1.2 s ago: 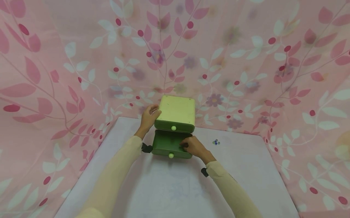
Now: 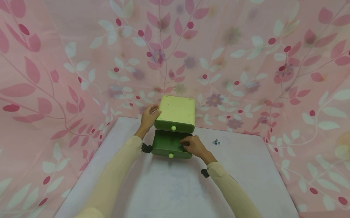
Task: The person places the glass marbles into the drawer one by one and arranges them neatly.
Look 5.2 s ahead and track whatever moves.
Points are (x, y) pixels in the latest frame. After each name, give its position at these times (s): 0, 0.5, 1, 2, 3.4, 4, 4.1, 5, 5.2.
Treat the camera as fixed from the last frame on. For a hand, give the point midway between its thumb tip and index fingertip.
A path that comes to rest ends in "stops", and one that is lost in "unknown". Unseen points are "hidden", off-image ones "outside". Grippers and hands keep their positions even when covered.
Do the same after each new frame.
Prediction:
right hand: (181, 145) (187, 141) (199, 138) (217, 141) (215, 145) stops

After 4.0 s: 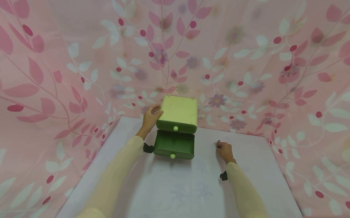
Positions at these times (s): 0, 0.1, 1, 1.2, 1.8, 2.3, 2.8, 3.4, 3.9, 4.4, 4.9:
blue glass marble: hidden hidden hidden hidden hidden (215, 139) (212, 137) (209, 136) (203, 135) (196, 137) (188, 142)
right hand: (217, 147) (217, 148) (218, 147) (218, 146) (217, 142) (214, 138) (211, 136) (207, 135) (202, 134) (195, 137) (187, 142)

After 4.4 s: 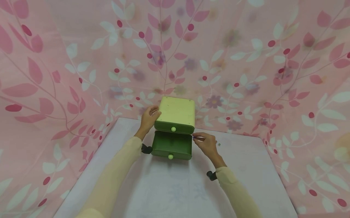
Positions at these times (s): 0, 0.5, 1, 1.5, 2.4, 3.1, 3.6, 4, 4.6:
blue glass marble: (194, 137) (186, 142) (183, 146) hidden hidden hidden hidden hidden hidden
right hand: (193, 138) (185, 143) (182, 146) stops

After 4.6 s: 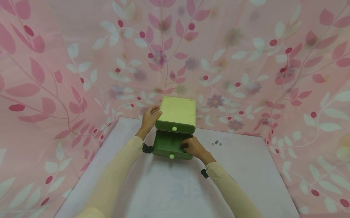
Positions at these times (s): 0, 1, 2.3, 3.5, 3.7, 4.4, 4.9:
yellow-green glass marble: (213, 144) hidden hidden hidden hidden hidden (206, 140)
right hand: (181, 148) (191, 140) (212, 143) (212, 147) (212, 148) (210, 142) (205, 139)

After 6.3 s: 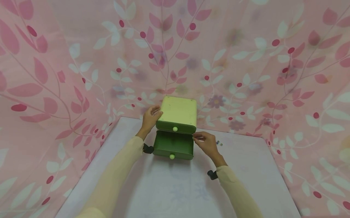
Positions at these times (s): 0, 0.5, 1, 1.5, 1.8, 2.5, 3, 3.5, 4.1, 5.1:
yellow-green glass marble: (194, 138) (187, 140) (183, 142) hidden hidden hidden hidden hidden hidden hidden
right hand: (193, 137) (187, 140) (181, 142) (179, 143) (179, 145) (179, 147) (179, 147) (179, 146) (179, 145) (192, 139)

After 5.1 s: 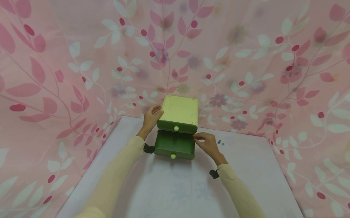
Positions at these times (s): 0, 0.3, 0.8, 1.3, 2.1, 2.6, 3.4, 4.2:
gray-green glass marble: (223, 144) hidden hidden hidden (223, 144) (223, 144) (222, 144) (219, 137)
right hand: (193, 139) (203, 137) (215, 137) (222, 141) (223, 142) (222, 144) (223, 146) (218, 135)

